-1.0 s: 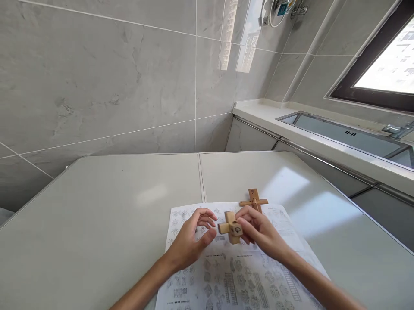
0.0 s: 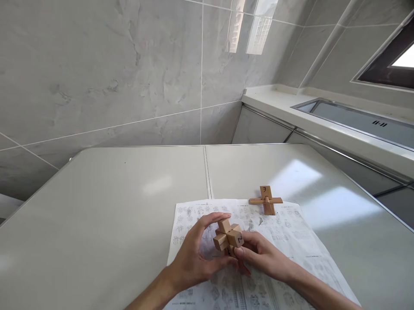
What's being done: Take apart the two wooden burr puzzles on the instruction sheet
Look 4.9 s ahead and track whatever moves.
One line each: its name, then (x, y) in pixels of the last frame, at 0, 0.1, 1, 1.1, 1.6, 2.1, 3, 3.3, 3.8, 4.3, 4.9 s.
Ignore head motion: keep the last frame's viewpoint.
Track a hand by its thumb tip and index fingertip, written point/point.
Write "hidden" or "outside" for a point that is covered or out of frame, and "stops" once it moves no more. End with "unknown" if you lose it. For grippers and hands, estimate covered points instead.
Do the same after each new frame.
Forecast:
light wooden burr puzzle: (228, 237) (231, 241) (228, 246) (228, 246) (229, 245) (229, 246) (217, 228) (211, 219) (214, 222) (224, 235) (212, 226)
light notched wooden piece: hidden hidden hidden hidden hidden hidden (233, 235) (230, 234) (229, 230) (227, 230) (225, 229)
left hand: (234, 262)/(223, 215) (237, 278)/(223, 211) (241, 284)/(233, 228) (241, 284)/(233, 228) (246, 285)/(232, 229) (247, 280)/(231, 231) (235, 249)/(220, 217) (224, 234)/(215, 211) (229, 240)/(217, 211) (242, 268)/(230, 222) (228, 239)/(210, 213)
right hand: (235, 250)/(233, 260) (234, 253)/(237, 265) (228, 252)/(230, 255) (229, 251)/(233, 257) (235, 246)/(230, 244) (231, 245)/(232, 243) (234, 239)/(232, 237) (233, 240)/(231, 234) (233, 233)/(235, 233) (233, 239)/(229, 228) (242, 222)/(242, 227)

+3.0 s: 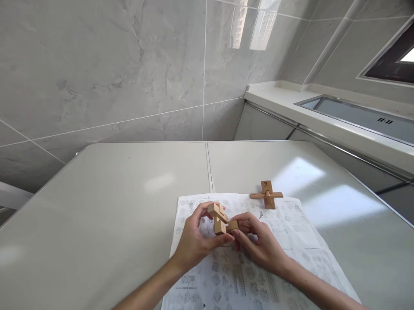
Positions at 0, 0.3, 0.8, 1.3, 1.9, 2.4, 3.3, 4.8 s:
light wooden burr puzzle: (218, 218) (212, 210) (215, 212) (224, 224) (213, 217) (215, 223) (214, 229) (188, 201)
light notched wooden piece: (233, 226) (231, 225) (230, 222) (228, 221) (225, 220) (225, 220) (220, 226) (193, 198)
light notched wooden piece: hidden hidden hidden hidden (234, 205) (232, 215) (228, 221) (200, 195)
left hand: (234, 238)/(221, 208) (224, 223)/(216, 203) (229, 229)/(217, 203) (241, 255)/(230, 213) (228, 229)/(211, 205) (226, 235)/(212, 214) (226, 234)/(229, 209) (200, 205)/(192, 185)
right hand: (234, 229)/(232, 228) (233, 230)/(231, 225) (233, 224)/(235, 224) (233, 229)/(229, 219) (242, 214)/(241, 218) (238, 219)/(245, 225) (229, 229)/(232, 232) (237, 220)/(237, 227)

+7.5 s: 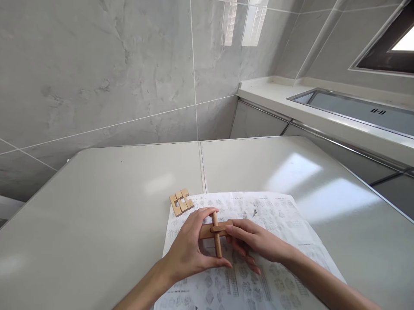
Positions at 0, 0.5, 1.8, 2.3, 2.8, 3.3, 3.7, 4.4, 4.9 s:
brown wooden cross puzzle: (216, 232) (217, 231) (204, 215) (204, 215) (208, 219) (219, 229) (222, 231) (226, 228) (224, 231)
brown notched wooden slat: hidden hidden (222, 210) (220, 217) (212, 209) stops
brown slotted slat marked 3: hidden hidden hidden hidden hidden hidden hidden (237, 247) (247, 250)
left hand: (231, 272)/(219, 211) (230, 271)/(221, 211) (194, 223)/(209, 203) (193, 220)/(209, 203) (204, 230)/(212, 205) (228, 260)/(217, 211) (234, 266)/(216, 213) (226, 252)/(221, 211) (226, 237)/(229, 246)
right hand: (223, 226)/(223, 241) (224, 223)/(228, 239) (228, 212)/(223, 227) (227, 224)/(224, 241) (230, 235)/(226, 225) (225, 238)/(220, 222) (224, 234)/(220, 221) (230, 232)/(222, 228) (229, 245)/(226, 239)

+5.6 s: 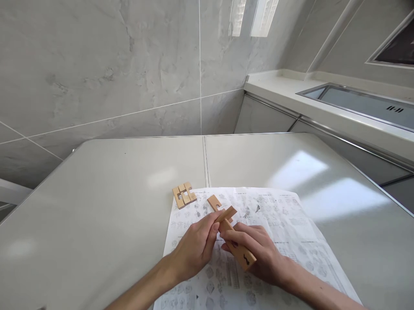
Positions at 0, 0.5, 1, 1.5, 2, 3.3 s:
brown wooden cross puzzle: (224, 217) (207, 207) (200, 208) (202, 210) (205, 215) (207, 227)
brown slotted slat marked 3: (237, 245) (238, 223) (239, 206) (237, 208) (236, 209) hidden
left hand: (219, 224)/(231, 211) (209, 209)/(210, 213) (203, 205)/(200, 195) (201, 210)/(201, 200) (204, 213)/(205, 204) (209, 231)/(223, 210)
right hand: (229, 242)/(223, 239) (238, 226)/(226, 224) (236, 201)/(252, 215) (235, 202)/(250, 215) (234, 201)/(233, 194) (228, 226)/(220, 226)

